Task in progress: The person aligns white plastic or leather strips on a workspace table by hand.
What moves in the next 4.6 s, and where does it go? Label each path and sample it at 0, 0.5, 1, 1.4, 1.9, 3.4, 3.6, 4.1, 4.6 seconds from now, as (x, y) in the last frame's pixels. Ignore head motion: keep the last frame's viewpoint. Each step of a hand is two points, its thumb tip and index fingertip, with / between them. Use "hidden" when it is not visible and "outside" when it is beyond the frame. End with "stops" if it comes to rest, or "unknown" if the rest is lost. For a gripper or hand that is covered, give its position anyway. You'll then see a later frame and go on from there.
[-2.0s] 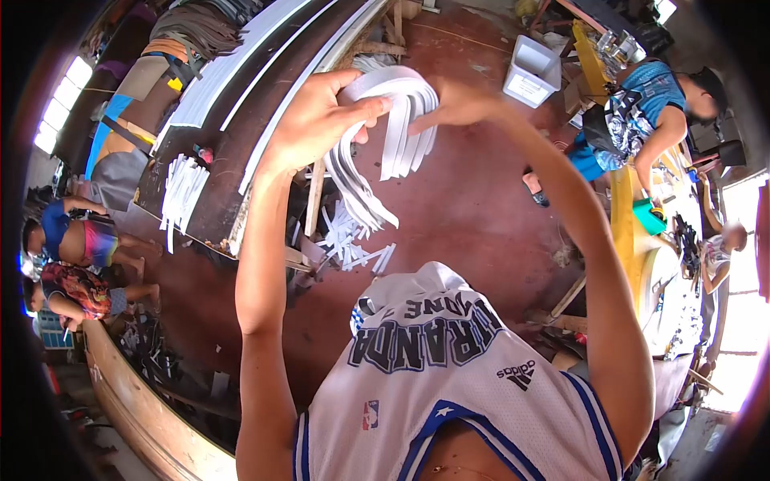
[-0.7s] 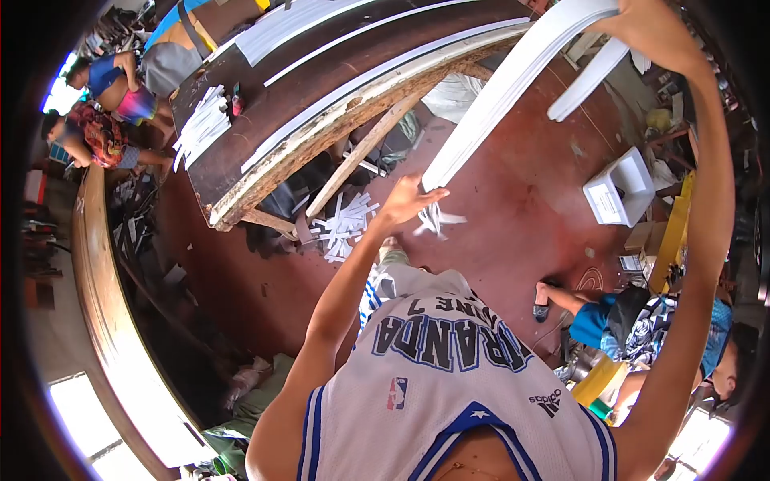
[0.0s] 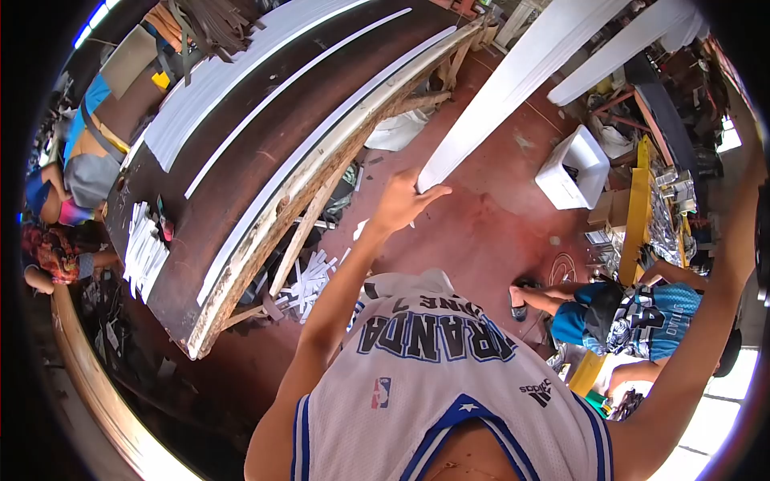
bundle of long white strips: (523, 70) (486, 15) (463, 22) (471, 25) (481, 16) hidden hidden hidden (377, 50)
left hand: (449, 190)/(436, 177) (418, 156)/(400, 142) (445, 133)/(434, 125) (454, 127)/(445, 120) (439, 115)/(421, 92) unknown

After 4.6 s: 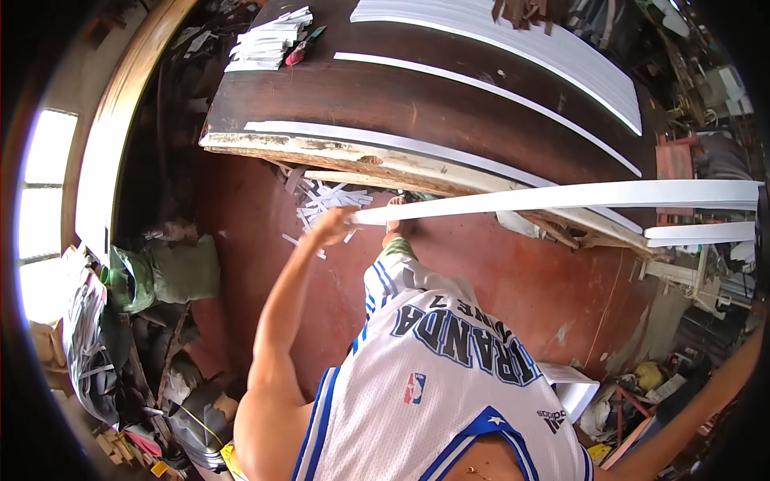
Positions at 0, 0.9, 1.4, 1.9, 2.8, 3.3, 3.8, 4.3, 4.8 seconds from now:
bundle of long white strips: (565, 196) (449, 100) (529, 155) (535, 159) (559, 162) (562, 172) (573, 172) stops
left hand: (347, 223)/(343, 204) (263, 107)/(269, 92) (245, 114)/(249, 101) (258, 114)/(263, 82) (534, 155)/(534, 142) (541, 171)/(550, 156) (546, 176)/(566, 157) (549, 175)/(566, 157) (540, 171)/(556, 157)

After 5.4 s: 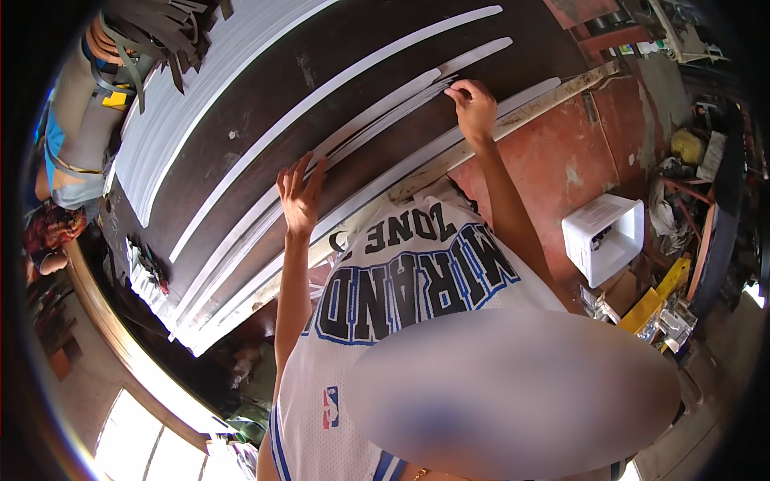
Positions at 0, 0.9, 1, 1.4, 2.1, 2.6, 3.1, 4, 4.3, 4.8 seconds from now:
bundle of long white strips: (332, 147) (325, 154) (326, 152) (325, 153) (318, 160) stops
left hand: (321, 176)/(322, 157) (311, 184)/(316, 165) (308, 185)/(317, 165) (301, 194)/(314, 169) (297, 206)/(306, 182) (302, 192)/(301, 186) (300, 192)/(298, 189) (287, 202)/(282, 202) stops
right hand: (442, 91)/(452, 89) (438, 91)/(448, 88) (438, 91)/(447, 86) (435, 94)/(442, 88) (432, 100)/(439, 94) (432, 101)/(439, 94) (429, 104)/(435, 96) (418, 110)/(424, 100) stops

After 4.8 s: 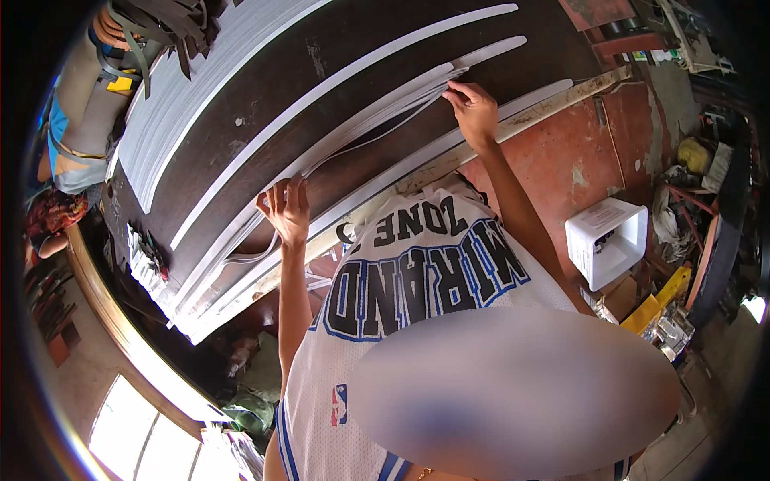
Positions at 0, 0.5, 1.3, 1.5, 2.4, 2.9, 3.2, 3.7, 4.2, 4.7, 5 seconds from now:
bundle of long white strips: (334, 139) (334, 140) (330, 148) (328, 148) (332, 147) (327, 152) (324, 153) (318, 158) (309, 165) stops
left hand: (302, 180)/(299, 178) (356, 162)/(357, 148) (385, 132)/(393, 115) (382, 132)/(388, 116) (384, 127)/(392, 109) (378, 134)/(390, 110) (376, 133)/(388, 111) (369, 135)/(379, 115) (359, 144)/(369, 120) (357, 146)/(368, 121) (352, 150)/(363, 125)

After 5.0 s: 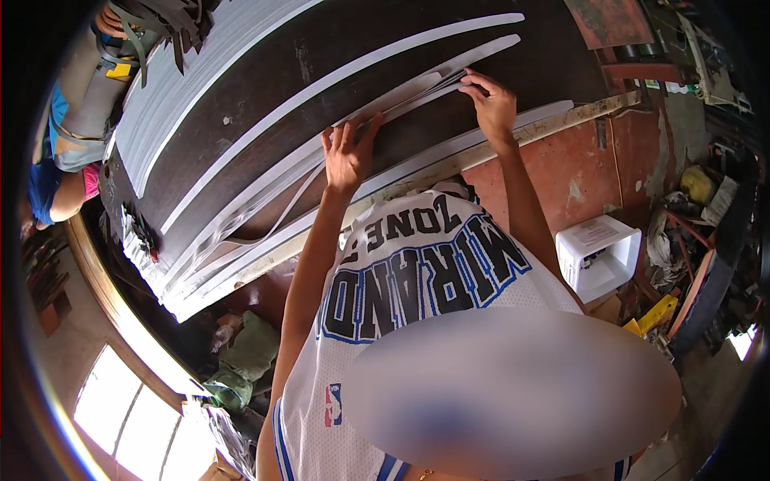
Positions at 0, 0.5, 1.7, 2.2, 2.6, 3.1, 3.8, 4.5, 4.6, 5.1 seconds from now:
left hand: (365, 138)/(380, 114) (361, 141)/(381, 113) (380, 113)/(381, 108) (369, 126)/(369, 122) (382, 131)/(381, 114) (380, 129)/(401, 99) (389, 125)/(403, 94) (396, 122)/(416, 94) stops
right hand: (463, 85)/(466, 78) (459, 87)/(467, 67) (453, 92)/(449, 76) (451, 91)/(452, 70) (446, 91)/(451, 73) (437, 94)/(444, 75) (434, 98)/(438, 73) (434, 97)/(439, 90) stops

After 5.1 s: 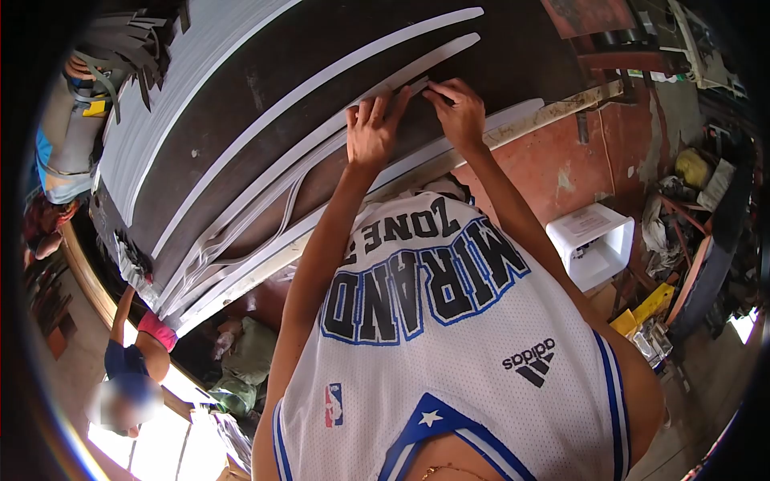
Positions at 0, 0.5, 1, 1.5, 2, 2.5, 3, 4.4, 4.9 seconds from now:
bundle of long white strips: (316, 148) (317, 149) (304, 159) (302, 162) (305, 161) (306, 159) stops

